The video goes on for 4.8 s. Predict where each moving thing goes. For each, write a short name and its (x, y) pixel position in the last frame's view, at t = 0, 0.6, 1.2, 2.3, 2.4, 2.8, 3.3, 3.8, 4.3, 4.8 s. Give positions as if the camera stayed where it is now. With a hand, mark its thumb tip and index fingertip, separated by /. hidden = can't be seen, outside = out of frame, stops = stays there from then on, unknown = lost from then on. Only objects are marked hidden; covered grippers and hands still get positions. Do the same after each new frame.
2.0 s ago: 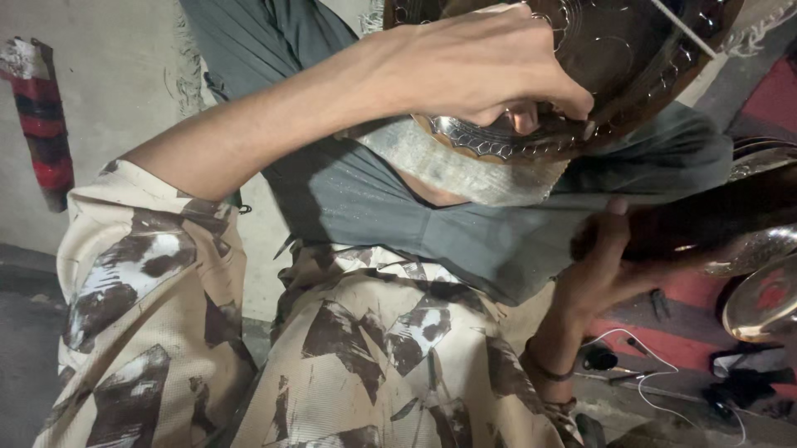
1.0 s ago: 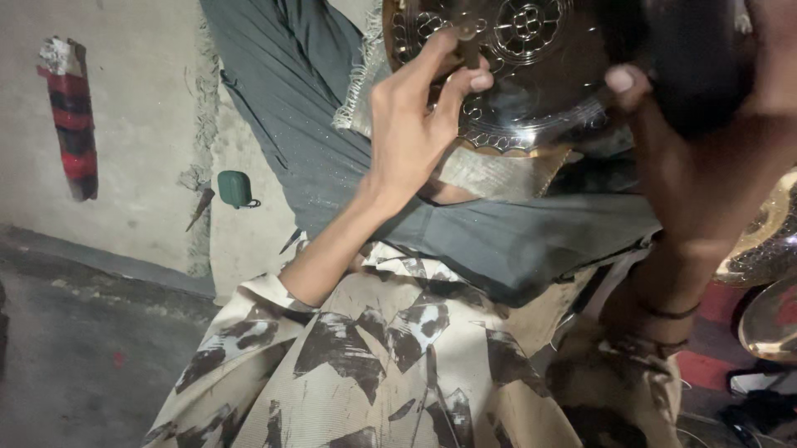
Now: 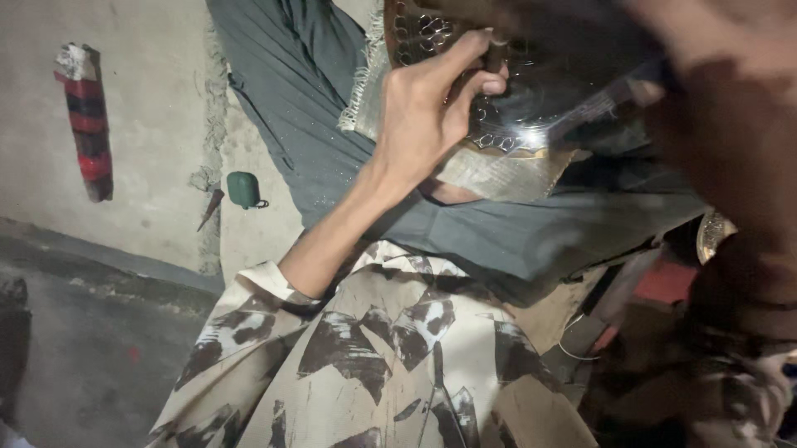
wooden mallet stick: (585, 31) (526, 50) (619, 86) (560, 36) (578, 86) (597, 125) (503, 98) (530, 75) (469, 79) (394, 61)
small metal chisel: (494, 56) (477, 56) (437, 45) (421, 45) (433, 59) (457, 78) (455, 73) (440, 66) (395, 85) (353, 80)
left hand: (489, 73)/(496, 40) (460, 66)/(474, 38) (442, 65)/(442, 21) (397, 48)/(422, 24) (396, 61)/(428, 43) (424, 70)/(445, 59) (422, 72)/(466, 60) (416, 76)/(433, 55) (395, 103)/(389, 78) (357, 93)/(341, 72)
right hand: (615, 68)/outside (571, 107)/(575, 51) (568, 151)/(628, 96) (512, 81)/(545, 36) (531, 112)/(595, 73) (523, 156)/(612, 140) (488, 149)/(543, 109) (498, 122)/(516, 46) (477, 93)/(480, 62) (443, 94)/(436, 48)

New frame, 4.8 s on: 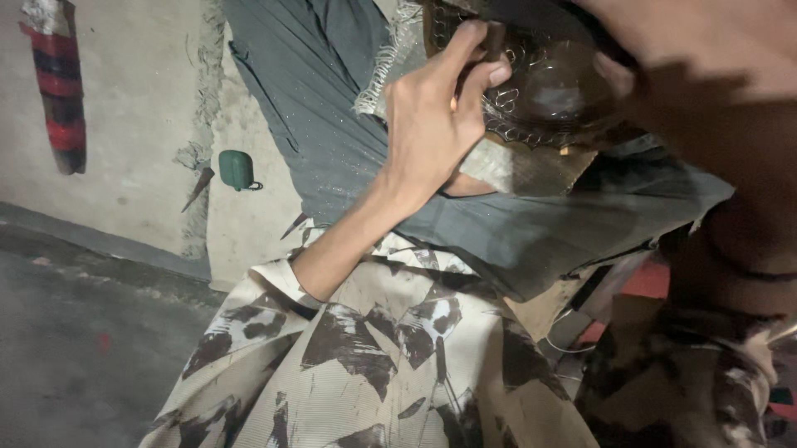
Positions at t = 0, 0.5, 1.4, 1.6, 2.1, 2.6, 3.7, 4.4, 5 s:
wooden mallet stick: (554, 19) outside outside outside hidden hidden outside outside outside
small metal chisel: (493, 41) outside outside outside outside (766, 20) (728, 5) outside outside
left hand: (492, 61)/(482, 27) (609, 21)/outside (726, 35)/outside (732, 58)/outside (745, 54)/outside (730, 57)/(783, 13) (714, 16)/outside (729, 28)/outside (732, 38)/outside
right hand: (620, 73)/(636, 5) (705, 134)/outside outside outside unknown

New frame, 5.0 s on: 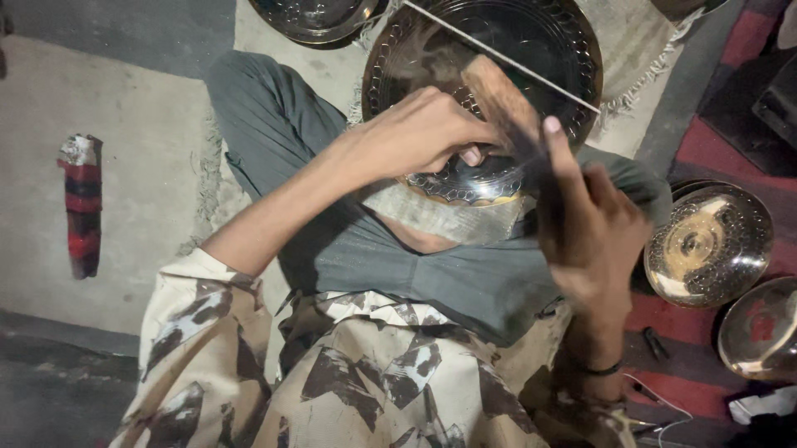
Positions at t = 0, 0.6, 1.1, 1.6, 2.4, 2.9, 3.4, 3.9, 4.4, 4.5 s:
wooden mallet stick: (517, 131) (574, 80) (497, 64) (458, 98) (564, 80) (673, 189) (651, 195) (640, 189) (577, 179) (579, 175)
small metal chisel: (491, 148) (465, 142) (447, 138) (451, 136) (506, 119) outside (280, 43) (284, 42) (308, 6) (316, 6)
left hand: (462, 150)/(511, 138) (451, 157)/(470, 129) (447, 149)/(449, 126) (452, 144)/(456, 129) (488, 129)/(504, 113) outside (299, 25)/(286, 5) (316, 11)/outside outside outside
right hand: (546, 196)/(558, 135) (568, 160)/(582, 87) (540, 127)/(566, 36) (555, 135)/(475, 72) (593, 127)/(631, 51) (622, 204)/(667, 194) (608, 210)/(638, 214) (601, 207)/(655, 205) (558, 192)/(600, 169) (560, 193)/(599, 171)

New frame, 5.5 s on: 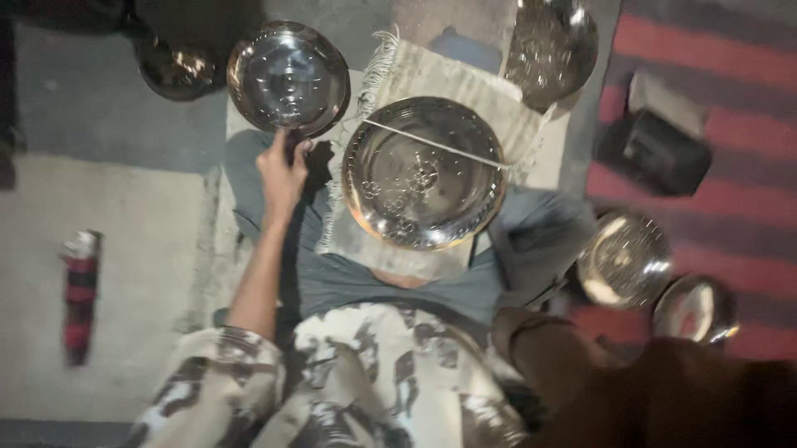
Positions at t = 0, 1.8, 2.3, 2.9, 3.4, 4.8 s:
small metal chisel: (291, 144) hidden hidden hidden hidden (311, 173)
right hand: outside/(621, 422) (611, 400)/(570, 336) (568, 352)/(524, 291) (598, 367)/(539, 306) (624, 380)/(552, 317) (494, 183)/(484, 200)

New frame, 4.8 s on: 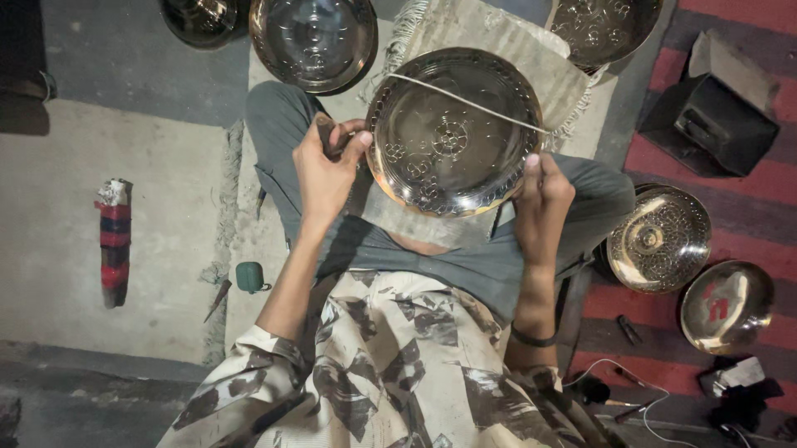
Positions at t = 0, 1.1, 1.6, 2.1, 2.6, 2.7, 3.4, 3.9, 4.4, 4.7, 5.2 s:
engraved round brass plate: (453, 132) (443, 160) (443, 160) (437, 175) stops
wooden mallet stick: (503, 218) (503, 218) (503, 218) (503, 218) (503, 218) (503, 218) (503, 218) (528, 224) (604, 213) (578, 231) (583, 226)
small metal chisel: (326, 134) (322, 138) (335, 125) (331, 145) (360, 139) (357, 139) (338, 196) (334, 148) (483, 187) (489, 190) (492, 218)
white cord: (467, 102) (466, 121) (465, 124) (454, 161) (439, 193) (431, 197) (408, 249) (419, 243) stops
left hand: (364, 132)/(337, 146) (351, 129)/(331, 144) (367, 118)/(341, 129) (363, 137)/(341, 143) (385, 133)/(378, 111) (383, 134)/(376, 117) (356, 179)/(352, 185) (363, 150)/(346, 130) (471, 210)/(495, 183) (473, 216)/(502, 190) (471, 221)/(502, 214)
right hand: (534, 156)/(520, 175) (556, 148)/(545, 142) (570, 142)/(569, 121) (537, 186)/(547, 169) (471, 252)/(498, 237) (454, 266)/(490, 238) (446, 277)/(456, 266) (522, 221)/(539, 208) (568, 205)/(596, 198) (544, 226)/(567, 213) (536, 229)/(550, 223)

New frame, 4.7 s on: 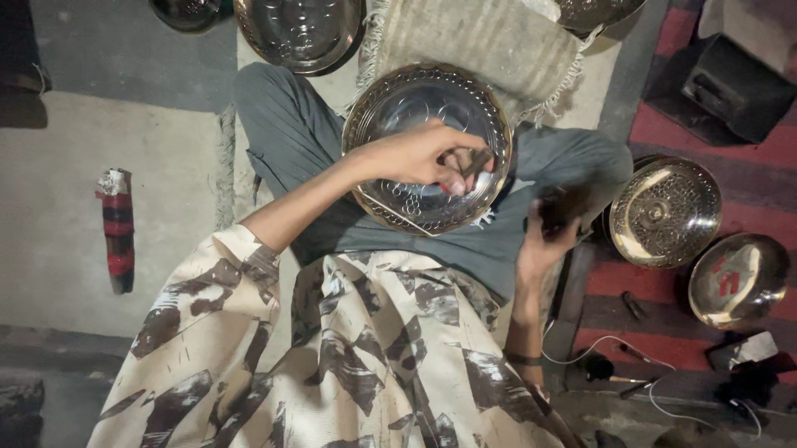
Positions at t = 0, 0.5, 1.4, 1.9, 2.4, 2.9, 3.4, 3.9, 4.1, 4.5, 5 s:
wooden mallet stick: (567, 203) (570, 197) (505, 164) (458, 120) (469, 85) (448, 113) (496, 162) (534, 240) (516, 229) (536, 167) (541, 220)
small metal chisel: (474, 164) (479, 193) (463, 171) (431, 164) (422, 163) (433, 162) (460, 169) (477, 205) (477, 190) (446, 163) (471, 193)
left hand: (459, 191)/(488, 164) (459, 197)/(489, 189) (449, 181)/(466, 164) (433, 176)/(432, 158) (432, 174)/(420, 165) (433, 175)/(433, 160) (450, 182)/(463, 166) (451, 201)/(478, 200) (453, 187)/(472, 185) (436, 177)/(460, 152) (447, 198)/(481, 194)
right hand: (536, 200)/(560, 186) (527, 203)/(542, 196) (535, 188)/(551, 161) (510, 150)/(513, 108) (513, 120)/(523, 79) (504, 142)/(473, 89) (536, 188)/(532, 139) (513, 240)/(540, 201) (511, 225)/(536, 195) (506, 180)/(522, 170) (516, 220)/(530, 211)

